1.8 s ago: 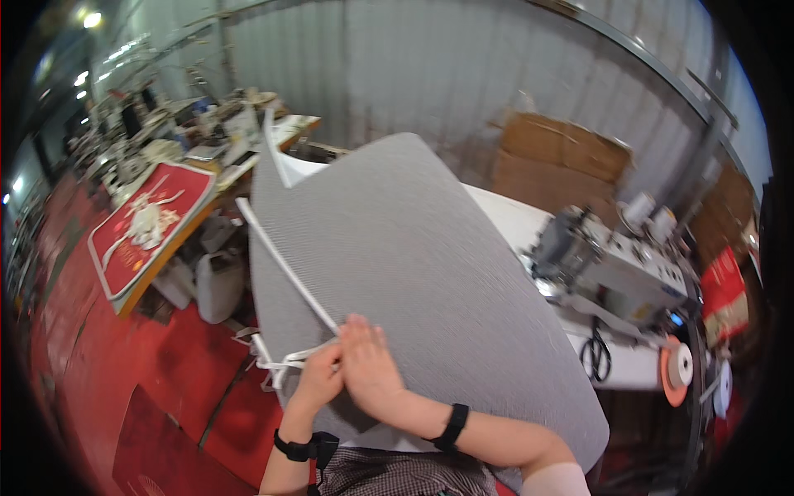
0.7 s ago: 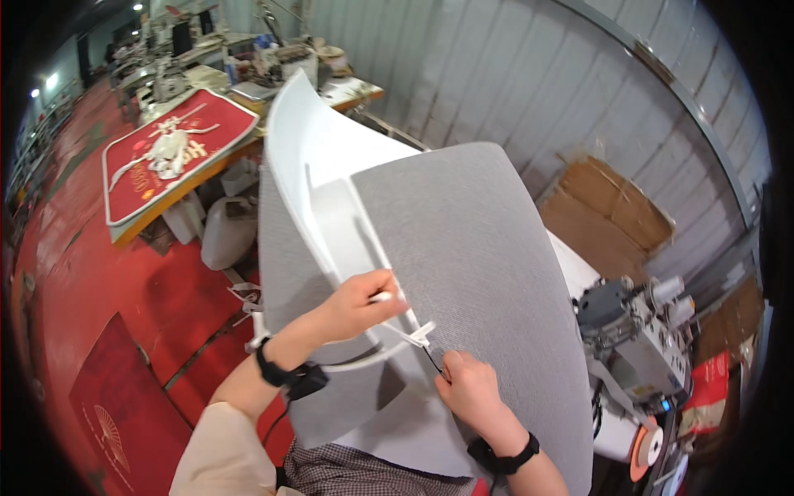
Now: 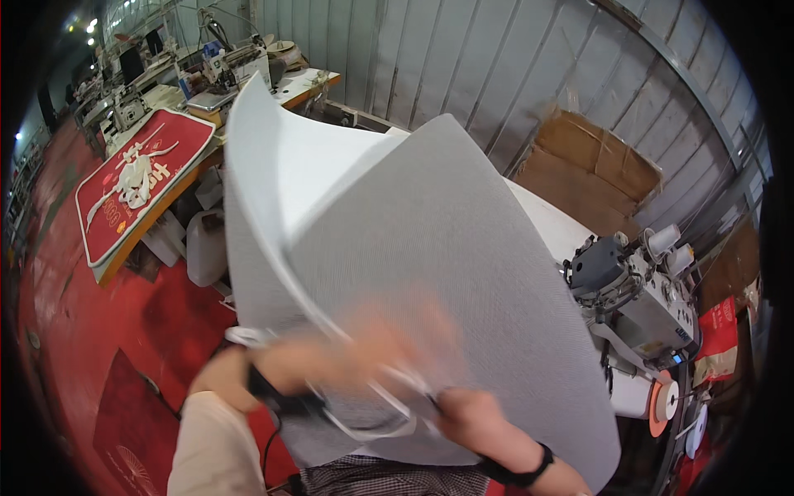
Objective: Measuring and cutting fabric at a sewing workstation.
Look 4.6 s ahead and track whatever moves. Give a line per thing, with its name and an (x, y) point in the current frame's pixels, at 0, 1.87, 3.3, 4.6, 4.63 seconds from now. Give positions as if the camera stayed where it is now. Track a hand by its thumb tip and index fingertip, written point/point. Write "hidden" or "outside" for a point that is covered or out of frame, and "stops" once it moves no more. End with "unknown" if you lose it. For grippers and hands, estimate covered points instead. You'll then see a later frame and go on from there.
gray fabric sheet with white backing: (409, 279) (361, 260) (352, 299) (440, 352) (455, 370)
white fabric edge strip: (385, 397) (185, 337) hidden hidden hidden
left hand: (399, 333)/(395, 330) (159, 302)/(163, 305) (260, 419)/(278, 417) (255, 411)/(248, 359) (244, 358)/(226, 289)
right hand: (450, 416)/(458, 409) (446, 379)/(450, 373) (439, 359)/(450, 370) (555, 307)/(569, 298) (555, 311)/(571, 298)

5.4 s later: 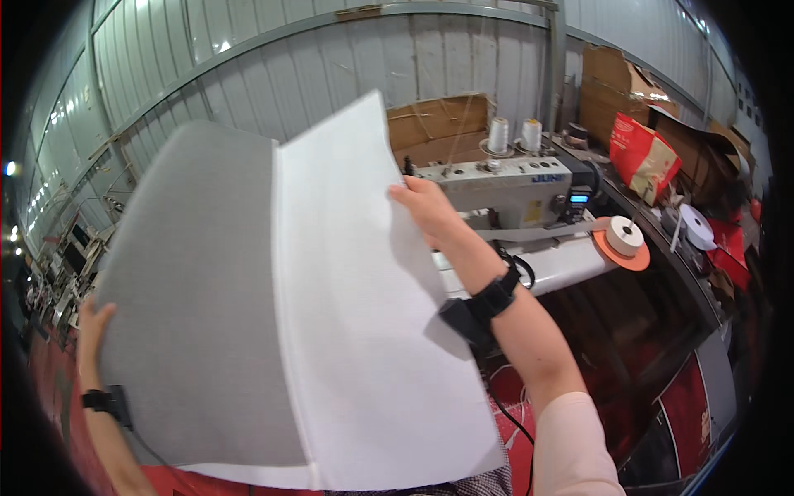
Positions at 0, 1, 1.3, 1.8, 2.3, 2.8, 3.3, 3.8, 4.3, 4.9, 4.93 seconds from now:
gray fabric sheet with white backing: (292, 310) (297, 361) (283, 353) (294, 362) (295, 363) (299, 362) (301, 358) (300, 359) (306, 357) stops
left hand: (111, 309)/(96, 297) (147, 424)/(136, 408) (143, 428)/(132, 412) (146, 413)/(134, 398) (147, 412)/(137, 398) (146, 412)/(135, 398) (149, 411)/(138, 397) (143, 411)/(129, 398) (148, 405)/(138, 391) stops
right hand: (392, 196)/(387, 201) (388, 303)/(394, 274) (411, 308)/(411, 291) (414, 294)/(414, 280) (412, 281)/(417, 266) (409, 274)/(417, 268) (409, 274)/(416, 269) (407, 273)/(415, 269) (406, 270)/(413, 269) (414, 273)/(425, 264) (416, 277)/(428, 268)

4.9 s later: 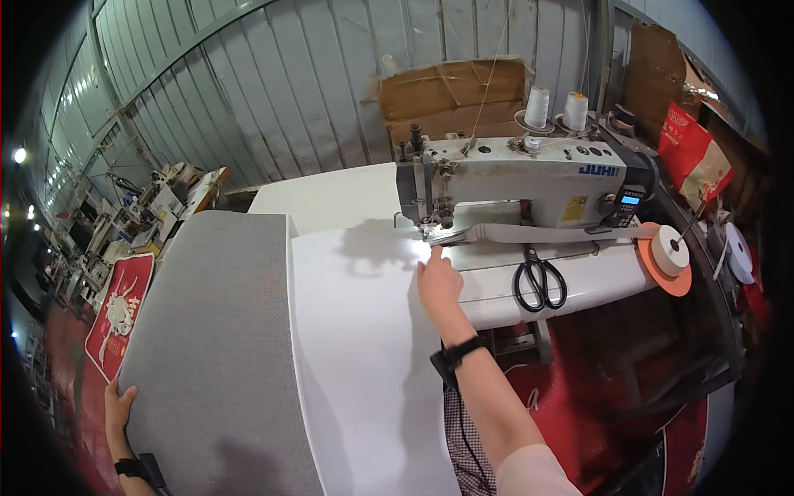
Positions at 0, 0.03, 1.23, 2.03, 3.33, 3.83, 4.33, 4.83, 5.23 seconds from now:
gray fabric sheet with white backing: (288, 357) (286, 357) (287, 338) (291, 331) (298, 310) (297, 299) (305, 276) (314, 279) (312, 276)
left hand: (129, 392)/(125, 382) (130, 392)/(126, 382) (122, 349)/(115, 336) (121, 325)/(116, 316) (128, 266)/(117, 267) (133, 240)/(123, 235) (155, 200)/(143, 196) (167, 230)/(150, 221) (203, 323)/(185, 302)
right hand: (418, 267)/(433, 256) (420, 272)/(435, 262) (430, 346)/(435, 363) (431, 372)/(441, 356) (431, 382)/(438, 351) (436, 363)/(441, 341) (431, 314)/(432, 300) (431, 314)/(434, 297) (441, 351)/(450, 324)

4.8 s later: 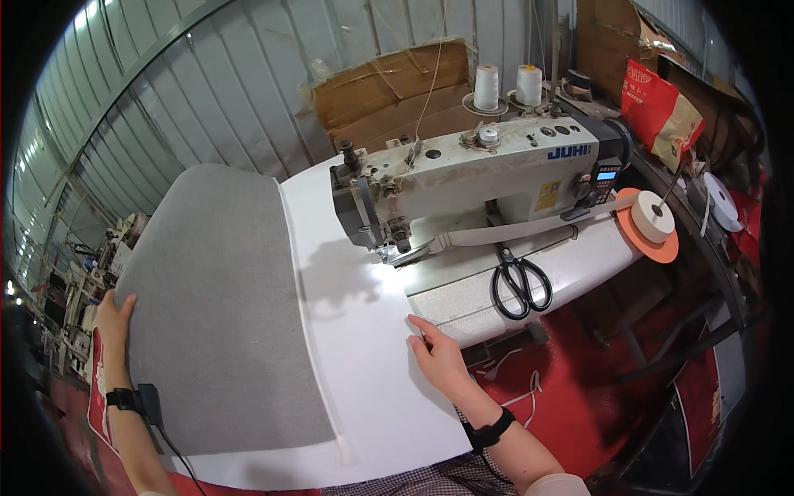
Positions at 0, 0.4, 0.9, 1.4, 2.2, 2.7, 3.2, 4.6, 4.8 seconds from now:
gray fabric sheet with white backing: (283, 325) (282, 319) (265, 313) (263, 308) (262, 262) (262, 228) (263, 197) (243, 392) (252, 400)
left hand: (131, 298)/(113, 290) (190, 383)/(169, 362) (188, 384)/(182, 374) (164, 361)/(157, 348) (146, 303)/(141, 294) (150, 256)/(145, 250) (153, 220)/(146, 213) outside outside
right hand: (414, 340)/(414, 319) (432, 376)/(437, 345) (459, 395)/(460, 365) (447, 382)/(447, 357) (411, 321)/(412, 304) (406, 305)/(404, 290) (402, 299)/(400, 286) (370, 292)/(398, 259) (381, 287)/(403, 251)

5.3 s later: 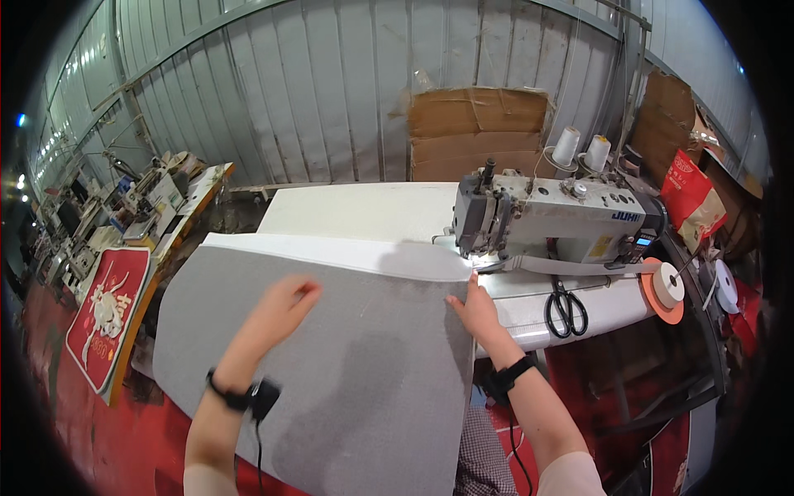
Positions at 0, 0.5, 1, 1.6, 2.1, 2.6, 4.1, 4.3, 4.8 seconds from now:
gray fabric sheet with white backing: (329, 353) (336, 331) (334, 339) (342, 341) (337, 341) (338, 353) (343, 341) (340, 337) (332, 350)
black scissors: (563, 308) (563, 308) (563, 308) (563, 308) (553, 296) (536, 336) (478, 322) (485, 327) (539, 337)
left hand: (316, 295)/(315, 293) (375, 251)/(372, 250) (418, 254)/(409, 256) (400, 255)/(388, 256) (392, 258)/(381, 256) (394, 276)/(385, 271) (395, 275)/(391, 272) (397, 268)/(393, 266) (399, 262)/(394, 260)
right hand: (450, 299)/(476, 273) (443, 316)/(473, 290) (435, 310)/(464, 288) (420, 302)/(449, 283) (532, 308)/(543, 299) (543, 362)/(550, 351) (468, 315)/(472, 342) (478, 330)/(485, 350) (540, 354)/(555, 337)

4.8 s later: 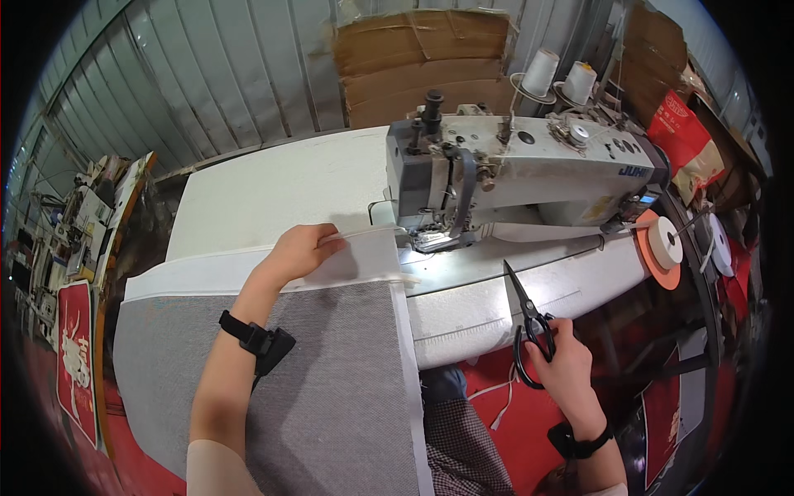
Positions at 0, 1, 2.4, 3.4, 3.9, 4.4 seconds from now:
gray fabric sheet with white backing: (279, 366) (281, 393) (255, 392) (257, 403) (220, 369) (195, 393)
black scissors: (531, 322) (517, 297) (408, 374) (393, 393) (407, 372) (398, 376)
left hand: (341, 242)/(336, 237) (369, 306)/(357, 278) (355, 415)/(345, 403) (333, 420)/(322, 417) (351, 415)/(334, 418) (352, 411)/(344, 413)
right hand: (532, 346)/(551, 325) (522, 325)/(538, 298) (367, 388)/(394, 378) (350, 408)/(378, 396) (390, 380)/(396, 371) (362, 387)/(378, 389)

